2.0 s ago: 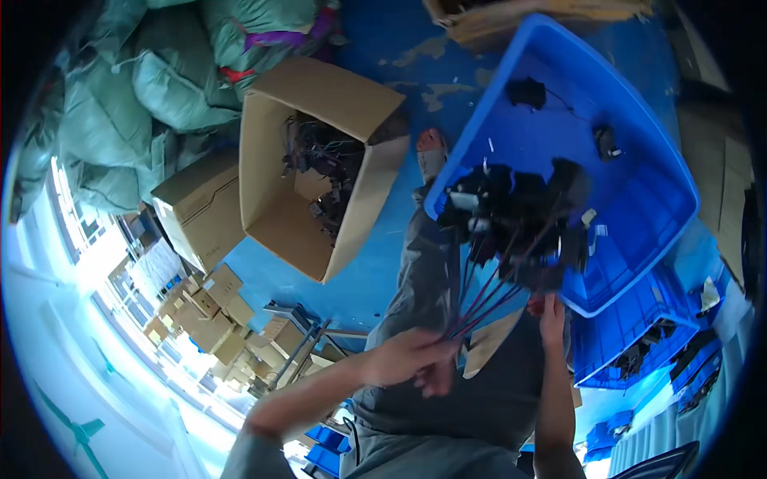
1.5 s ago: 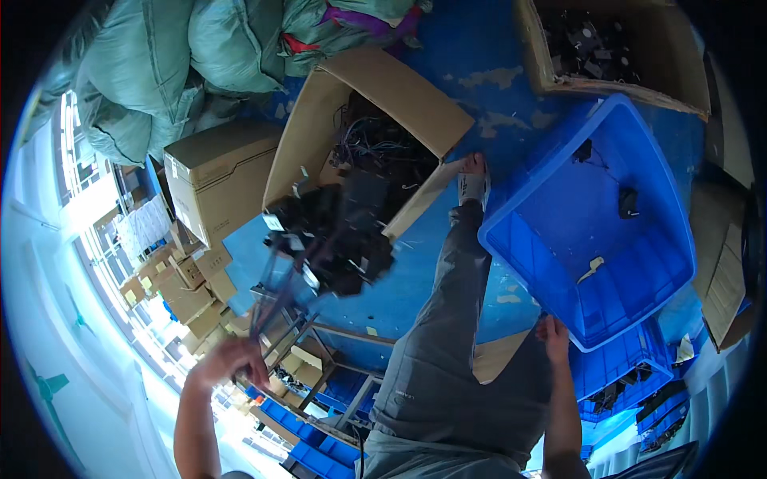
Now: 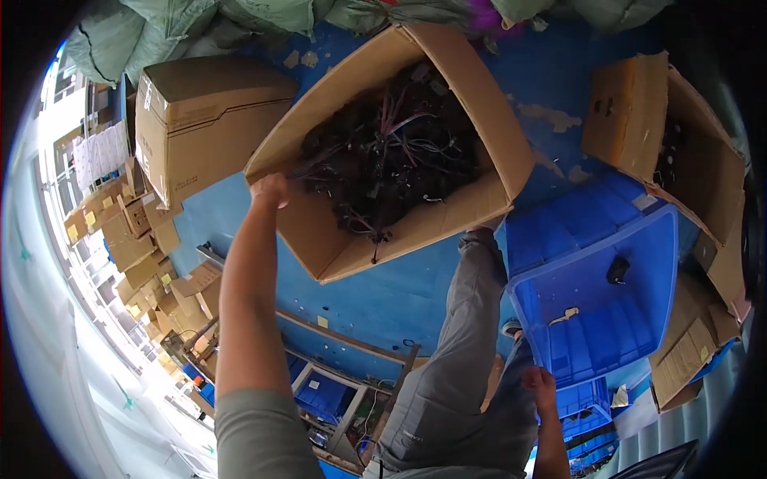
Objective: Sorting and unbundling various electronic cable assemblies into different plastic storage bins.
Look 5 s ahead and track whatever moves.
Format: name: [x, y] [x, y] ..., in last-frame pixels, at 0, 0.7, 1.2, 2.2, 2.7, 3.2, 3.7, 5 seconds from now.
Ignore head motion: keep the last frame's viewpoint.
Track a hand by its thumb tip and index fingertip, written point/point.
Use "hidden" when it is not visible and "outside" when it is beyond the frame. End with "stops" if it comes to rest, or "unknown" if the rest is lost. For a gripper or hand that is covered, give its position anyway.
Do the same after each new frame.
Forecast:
bunch of black modules with colored wires: [618, 269] [618, 269] [618, 269] [618, 269] [608, 253] [604, 307] [574, 353] [580, 345]
left hand: [279, 187]/[277, 187] [305, 175]/[297, 175] [459, 290]/[467, 291] [610, 239]/[616, 237] [587, 234]/[588, 228] [588, 300]/[583, 295] [564, 341]/[561, 336] [561, 328]/[558, 332]
right hand: [538, 367]/[528, 373] [535, 361]/[528, 366] [532, 376]/[522, 379] [555, 347]/[553, 343] [565, 351]/[563, 348] [567, 328]/[560, 322] [567, 325]/[563, 328] [559, 387]/[562, 386]

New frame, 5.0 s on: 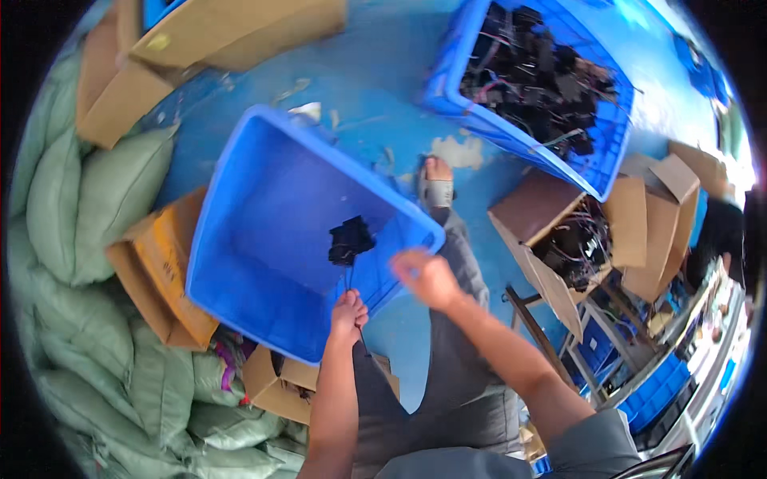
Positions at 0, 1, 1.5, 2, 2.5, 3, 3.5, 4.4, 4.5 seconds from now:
empty blue plastic bin: [300, 234] [268, 163] [272, 153] stops
blue bin full of wired modules: [533, 90] [533, 90] [523, 76] [515, 90] [502, 119] [476, 191] [431, 264] [434, 276] [438, 281]
bunch of black modules with colored wires: [350, 242] [289, 298] [277, 345] [290, 378] [312, 427] [381, 451] [383, 458] [373, 445] [370, 447]
left hand: [339, 292]/[344, 293] [320, 370]/[328, 372] [321, 419]/[327, 429] [327, 433]/[328, 440] [349, 465]/[354, 470] [386, 471]/[389, 475] [402, 471]/[409, 471] [392, 460]/[398, 459] [390, 461]/[396, 460]
right hand: [400, 274]/[398, 267] [296, 74]/[296, 64] [483, 121]/[492, 108] [476, 141]/[480, 139] [474, 194]/[477, 192] [501, 273]/[502, 271] [457, 337]/[458, 334] [426, 327]/[424, 317] [435, 333]/[433, 323]

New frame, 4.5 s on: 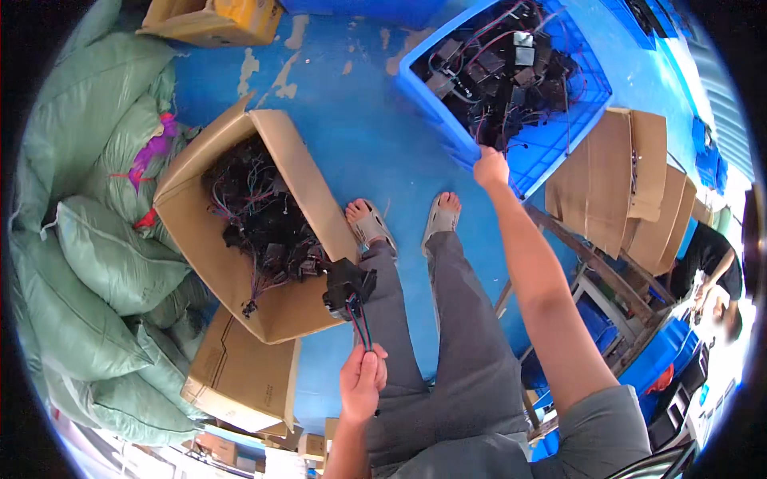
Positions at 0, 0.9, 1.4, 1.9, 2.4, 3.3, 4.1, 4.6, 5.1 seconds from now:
blue bin full of wired modules: [506, 90] [486, 143] stops
bunch of black modules with colored wires: [349, 287] [476, 230] [449, 217] [375, 184] [399, 192] [438, 196] [464, 185] [467, 195] [477, 204]
pair of black modules with colored wires: hidden hidden hidden hidden [442, 168] [490, 167] [546, 197] [522, 193] [523, 198]
left hand: [372, 351]/[383, 354] [455, 299]/[462, 307] [417, 316]/[422, 328] [355, 308]/[367, 319] [371, 314]/[380, 327] [401, 295]/[409, 307] [446, 268]/[448, 282] [462, 245]/[466, 256] [468, 256]/[472, 262]
right hand: [480, 161]/[477, 153] [459, 243]/[466, 234] [443, 193]/[436, 193] [429, 213]/[432, 216] [441, 151]/[445, 152] [501, 246]/[497, 248] [544, 289]/[542, 287] [482, 267]/[482, 267] [482, 269]/[479, 275]

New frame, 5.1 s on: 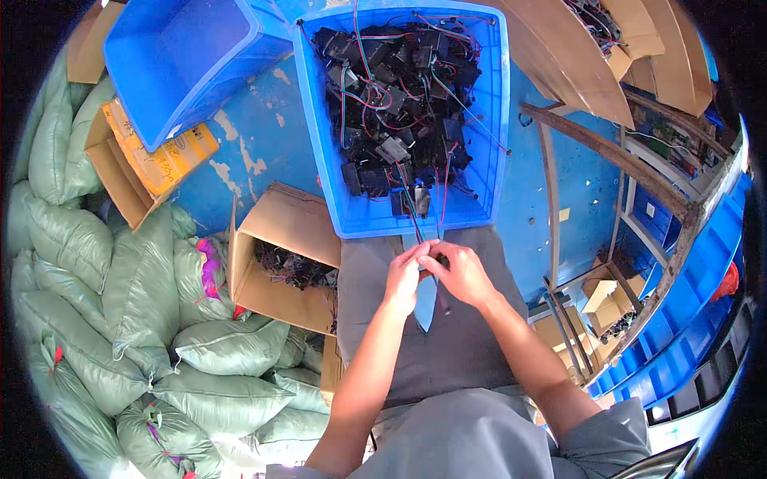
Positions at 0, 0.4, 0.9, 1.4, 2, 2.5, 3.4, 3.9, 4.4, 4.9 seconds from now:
bunch of black modules with colored wires: [407, 198] [400, 195] [409, 194] [399, 198] [378, 201] [376, 199] [384, 188] stops
small cluster of black wired modules: hidden hidden hidden hidden hidden hidden hidden [371, 99] [366, 99] [373, 115]
left hand: [423, 245]/[436, 243] [412, 240]/[424, 239] [411, 233]/[422, 232] [415, 248]/[430, 248] [406, 252]/[416, 250] [395, 251]/[399, 259] [391, 255]/[396, 268] [393, 252]/[399, 266] unknown
right hand: [430, 259]/[435, 261] [441, 266]/[445, 265] [435, 282]/[438, 280] [434, 286]/[438, 287] [415, 311]/[416, 307] [413, 308]/[410, 300] [460, 115]/[466, 96] [361, 96]/[359, 98] [349, 112]/[352, 126] [389, 142]/[395, 159]

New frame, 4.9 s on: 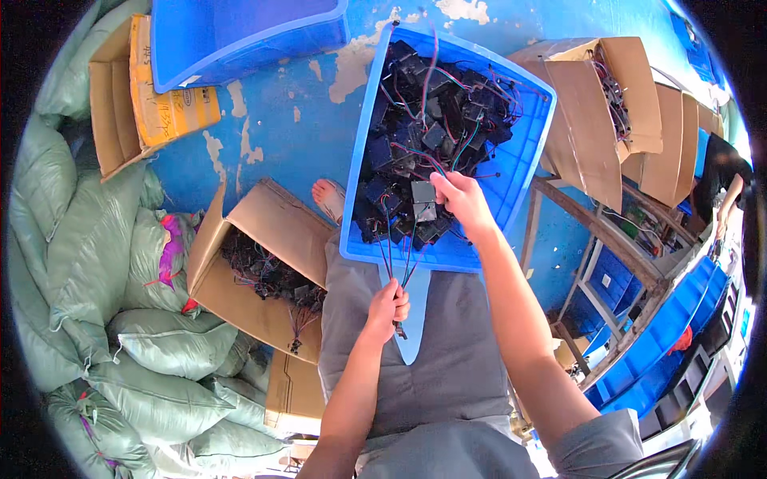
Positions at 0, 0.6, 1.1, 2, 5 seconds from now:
bunch of black modules with colored wires: [398, 216] [400, 215] [405, 217] [418, 236] hidden
small cluster of black wired modules: [429, 146] [455, 169] [490, 187] [527, 212] [462, 198]
left hand: [394, 280]/[396, 296] [395, 279]/[397, 293] [393, 276]/[397, 291] [394, 314]/[395, 338] unknown
right hand: [437, 177]/[435, 195] [491, 218]/[482, 241] [519, 250]/[510, 274] [566, 289]/[551, 310] [459, 248]/[450, 249]

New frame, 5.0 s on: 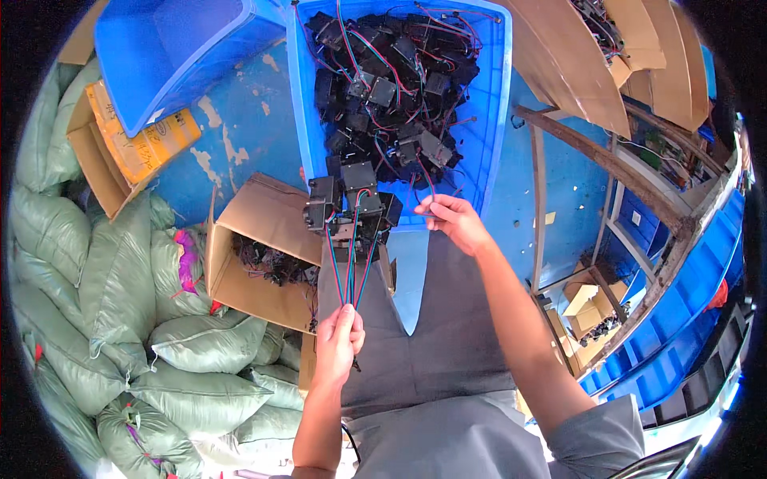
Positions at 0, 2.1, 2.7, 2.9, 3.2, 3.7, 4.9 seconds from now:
bunch of black modules with colored wires: hidden [349, 205] [350, 205] [350, 204] [346, 203] [394, 200] [372, 187]
small cluster of black wired modules: [425, 150] [420, 152] [422, 156] [422, 155] [407, 177] [430, 194] hidden
right hand: [433, 205]/[424, 207] [476, 250]/[479, 250] [470, 227]/[470, 222] [457, 243]/[458, 237] [437, 297]/[438, 291] [428, 330]/[433, 328] [352, 63]/[364, 64]

